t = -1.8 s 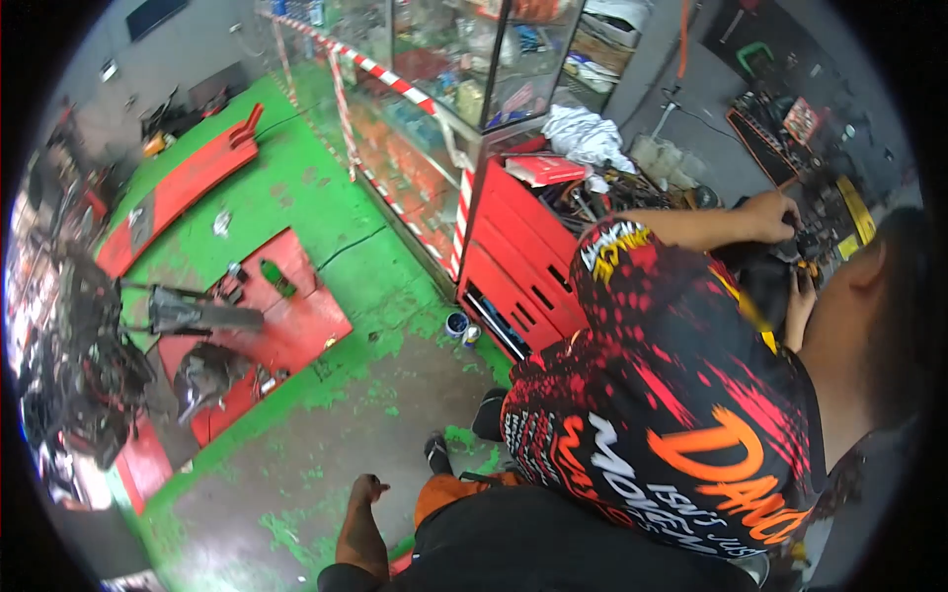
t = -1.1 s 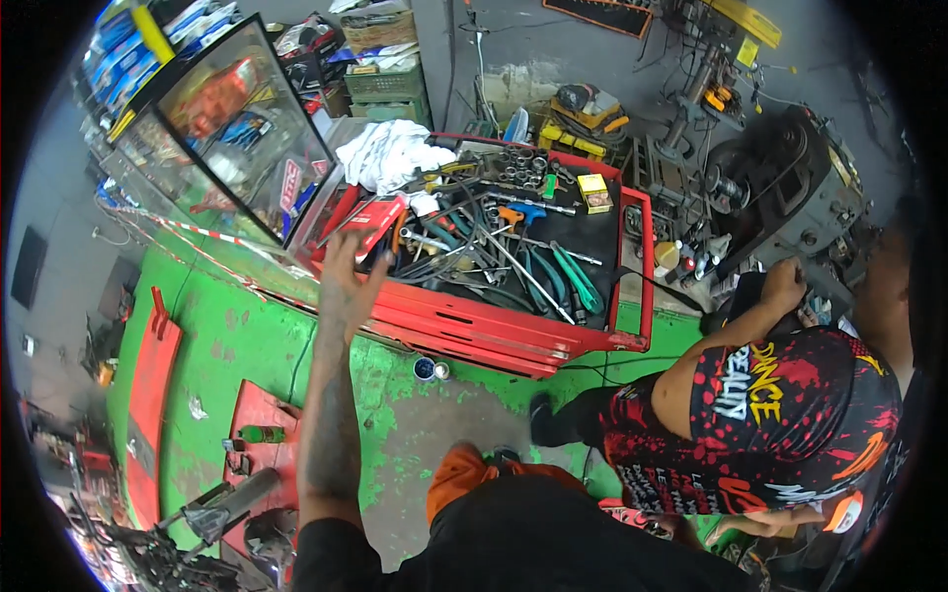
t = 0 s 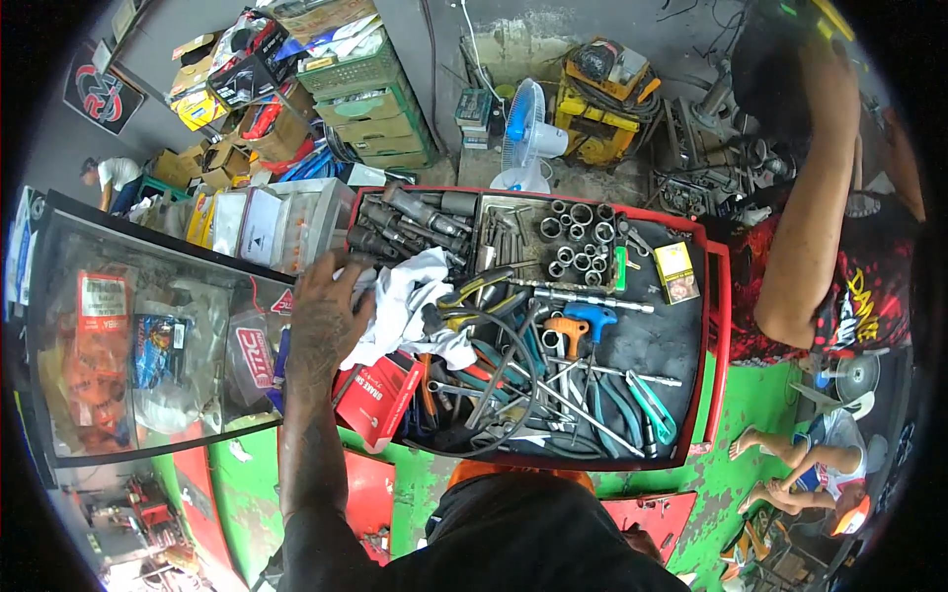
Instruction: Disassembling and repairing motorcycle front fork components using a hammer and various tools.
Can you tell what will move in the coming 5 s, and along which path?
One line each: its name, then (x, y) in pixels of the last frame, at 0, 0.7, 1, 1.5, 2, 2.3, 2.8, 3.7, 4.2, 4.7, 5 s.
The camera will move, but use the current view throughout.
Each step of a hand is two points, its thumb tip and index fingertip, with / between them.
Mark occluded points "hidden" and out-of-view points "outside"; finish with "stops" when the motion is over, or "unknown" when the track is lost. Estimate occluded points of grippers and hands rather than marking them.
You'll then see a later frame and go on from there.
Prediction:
white cloth rag: (406, 308) (382, 334) (382, 334) (382, 334) (382, 334) (382, 334) (382, 334) hidden hidden hidden hidden
steel rod punch: hidden hidden hidden (400, 199) (349, 214) (361, 219) (504, 418) (646, 582) (677, 573) (769, 529) (807, 507)
ball-peen hammer with teal handle: hidden hidden hidden hidden hidden hidden hidden outside (693, 587) (776, 530) (814, 508)
steel bearing race ring: hidden hidden hidden hidden hidden hidden hidden (598, 587) (691, 590) (768, 562) (707, 548)
left hand: (373, 301)/(368, 270) (411, 271)/(415, 250) (420, 247)/(419, 231) (406, 218)/(401, 204) (288, 204)/(299, 197) (313, 208)/(326, 198) (497, 199)/(497, 177) (644, 580)/(649, 580) (671, 574)/(675, 577) (767, 529)/(769, 534) (802, 510)/(803, 512)
right hand: (815, 111)/(818, 104) (617, 533)/(613, 528) (617, 535)/(613, 529) (620, 517)/(619, 520) (622, 506)/(624, 509) (623, 504)/(622, 504) (599, 530)/(597, 527) outside/(599, 582) outside/(694, 582) (770, 568)/(771, 554) (710, 552)/(704, 546)

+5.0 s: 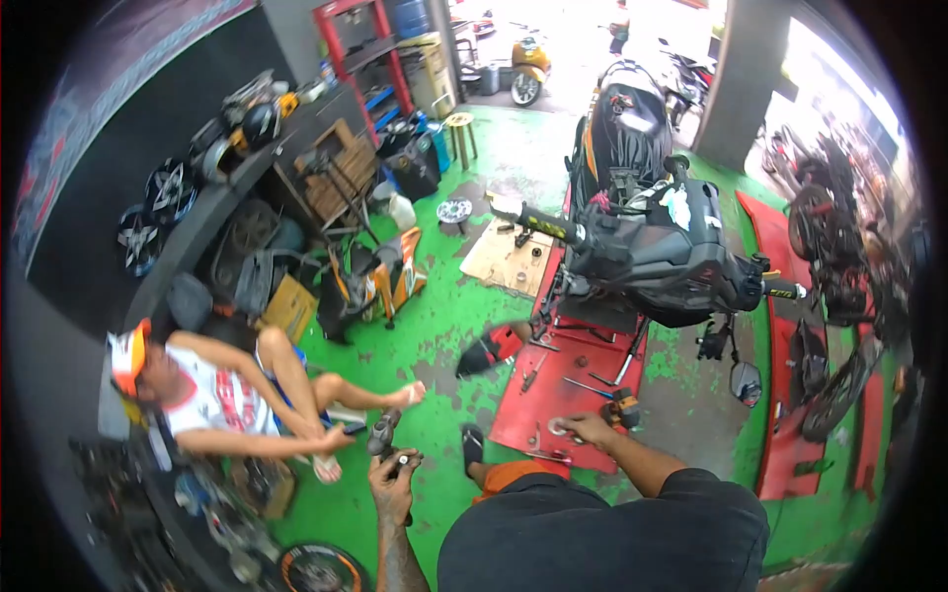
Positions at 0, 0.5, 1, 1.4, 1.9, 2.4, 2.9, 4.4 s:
steel rod punch: (404, 460) (385, 292) (443, 213) (498, 168) (563, 141) (612, 143) (621, 115) (623, 140)
ball-peen hammer with teal handle: (384, 441) (372, 293) (446, 201) (504, 155) (570, 130) (625, 143) (633, 113) (638, 141)
steel bearing race ring: (558, 426) (543, 455) (453, 461) (476, 399) (505, 316) (560, 188) (619, 138) hidden
left hand: (418, 462)/(416, 455) (384, 294)/(386, 291) (443, 219)/(448, 217) (495, 172)/(502, 169) (561, 144)/(565, 144) (611, 148)/(618, 148) (619, 117)/(626, 118) (618, 143)/(623, 144)
right hand: (559, 422)/(557, 426) (544, 452)/(546, 457) (458, 459)/(460, 466) (482, 383)/(482, 391) (506, 323)/(507, 330) (557, 198)/(562, 204) (619, 143)/(626, 147) (664, 232)/(666, 239)

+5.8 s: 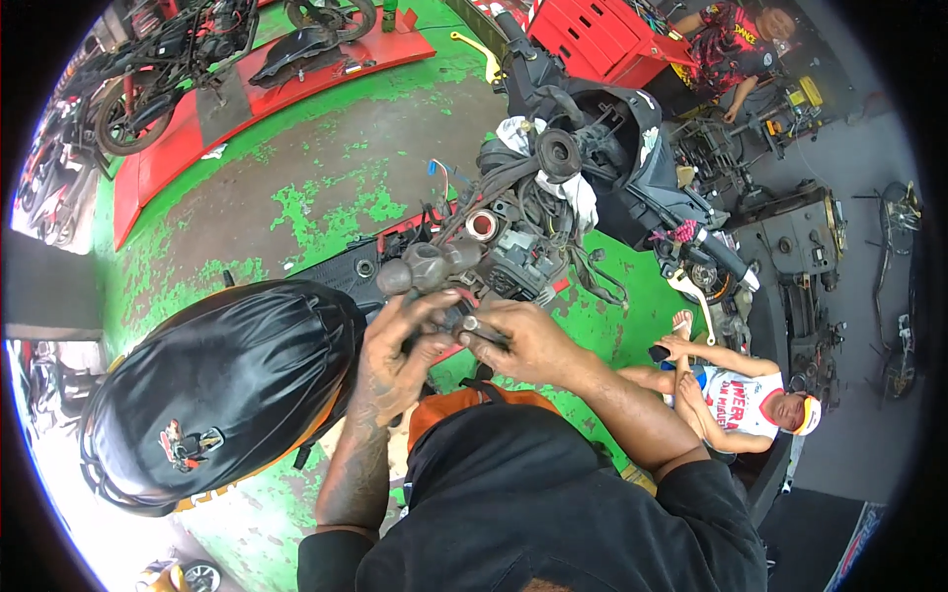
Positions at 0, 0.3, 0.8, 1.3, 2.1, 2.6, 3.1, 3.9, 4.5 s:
steel rod punch: (486, 332) (456, 329) (457, 280) (458, 283) (463, 294) (468, 309) (525, 353) (615, 280) (618, 269)
ball-peen hammer with teal handle: (418, 287) (392, 241) (462, 222) (463, 220) (460, 220) (466, 231) (448, 230) (444, 214) (457, 226)
left hand: (448, 331)/(451, 299) (400, 266)/(390, 244) (455, 241)/(450, 208) (459, 239)/(455, 201) (456, 241)/(450, 207) (459, 247)/(451, 212) (460, 247)/(450, 214) (453, 235)/(432, 204) (464, 243)/(451, 211)
right hand: (475, 350)/(458, 327) (465, 342)/(453, 279) (460, 301)/(486, 245) (467, 294)/(482, 254) (479, 311)/(482, 296) (477, 326)/(476, 282) (536, 371)/(535, 368) (593, 292)/(598, 278) (597, 283)/(601, 266)

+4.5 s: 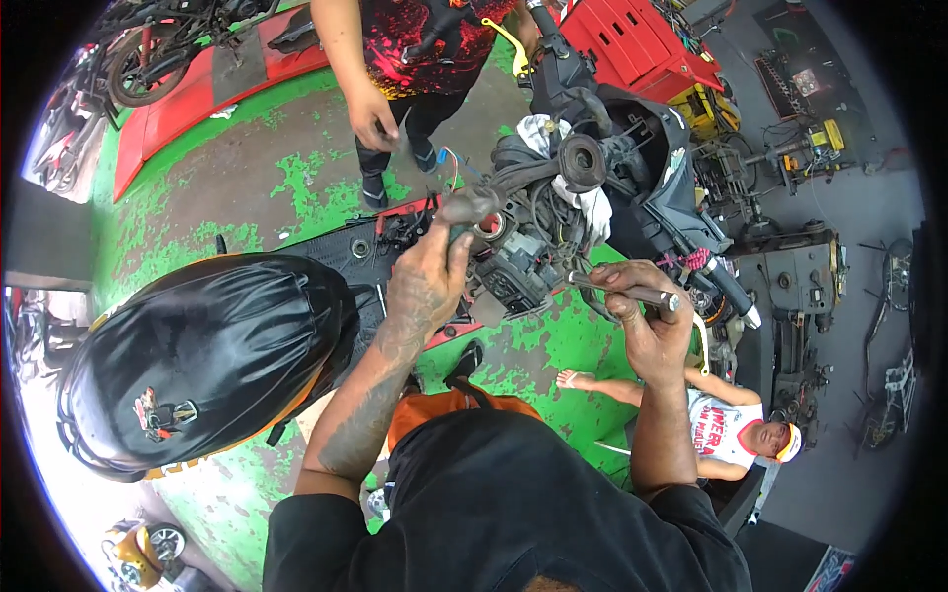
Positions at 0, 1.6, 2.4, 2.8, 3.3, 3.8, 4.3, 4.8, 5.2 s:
steel rod punch: (627, 290) (623, 291) (568, 229) (525, 276) (500, 235) (481, 206) (485, 217) stops
ball-peen hammer with teal handle: (462, 221) (471, 220) (448, 211) (361, 284) (309, 324) (383, 256) (426, 229) (436, 226) (446, 221)
left hand: (468, 240)/(458, 204) (470, 240)/(458, 209) (448, 234)/(434, 204) (363, 304)/(364, 286) (332, 352)/(335, 338) (370, 313)/(359, 267) (409, 294)/(397, 234) (417, 290)/(406, 229) (424, 284)/(417, 226)
right hand: (603, 302)/(609, 284) (603, 299)/(615, 285) (555, 240)/(549, 229) (525, 230)/(507, 211) (485, 233)/(491, 204) (486, 219)/(484, 206) (493, 219)/(486, 207) (493, 225)/(487, 212) (496, 227)/(489, 214)

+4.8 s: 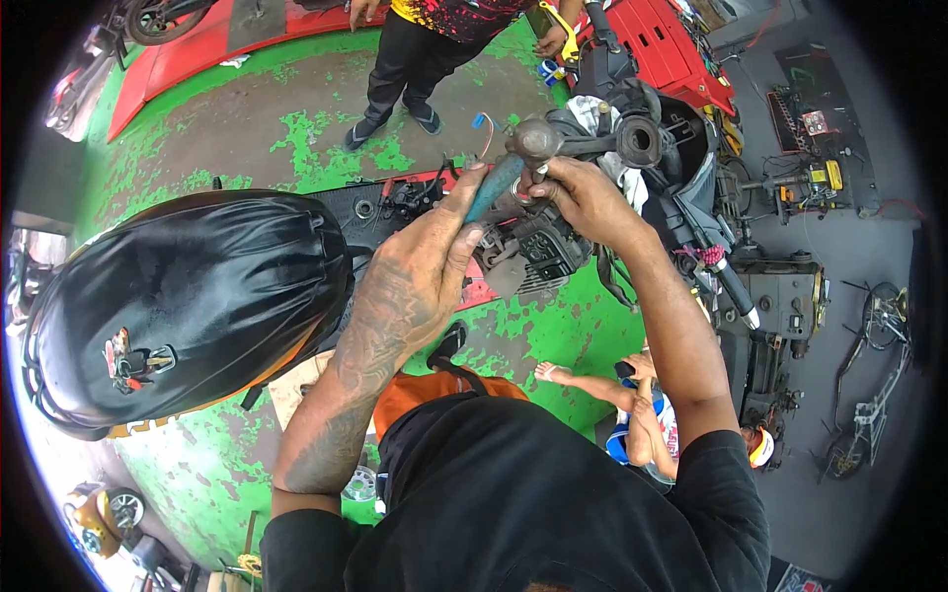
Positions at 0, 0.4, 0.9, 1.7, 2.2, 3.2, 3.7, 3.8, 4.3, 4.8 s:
steel rod punch: (538, 175) (535, 178) (534, 178) (532, 177) (527, 173) (528, 177) (544, 154) (542, 161) (533, 170) (529, 171)
ball-peen hammer with teal handle: (510, 169) (517, 167) (521, 167) (482, 128) (427, 118) (506, 129) (434, 95) (441, 119) (463, 145) (505, 179)
left hand: (478, 231)/(476, 166) (484, 227)/(484, 167) (486, 229)/(487, 165) (473, 243)/(458, 144) (399, 212)/(385, 147) (466, 222)/(452, 147) (412, 191)/(394, 115) (418, 204)/(400, 130) (441, 224)/(426, 157) (478, 243)/(469, 180)

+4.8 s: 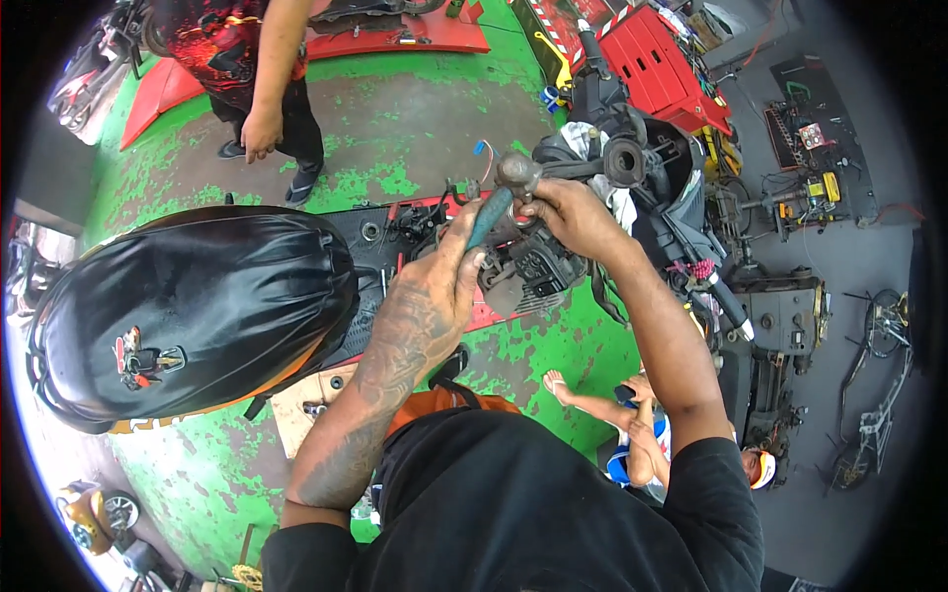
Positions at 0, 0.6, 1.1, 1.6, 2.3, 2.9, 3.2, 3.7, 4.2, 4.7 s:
ball-peen hammer with teal handle: (501, 198) (451, 164) (442, 180) (436, 171) (509, 154) (431, 154) (442, 169) (483, 166) (485, 162) (483, 184)
left hand: (476, 257)/(468, 200) (432, 236)/(418, 179) (423, 250)/(407, 191) (420, 243)/(402, 183) (474, 236)/(461, 161) (417, 229)/(403, 167) (424, 235)/(411, 176) (455, 245)/(442, 175) (458, 241)/(447, 167) (457, 257)/(447, 189)

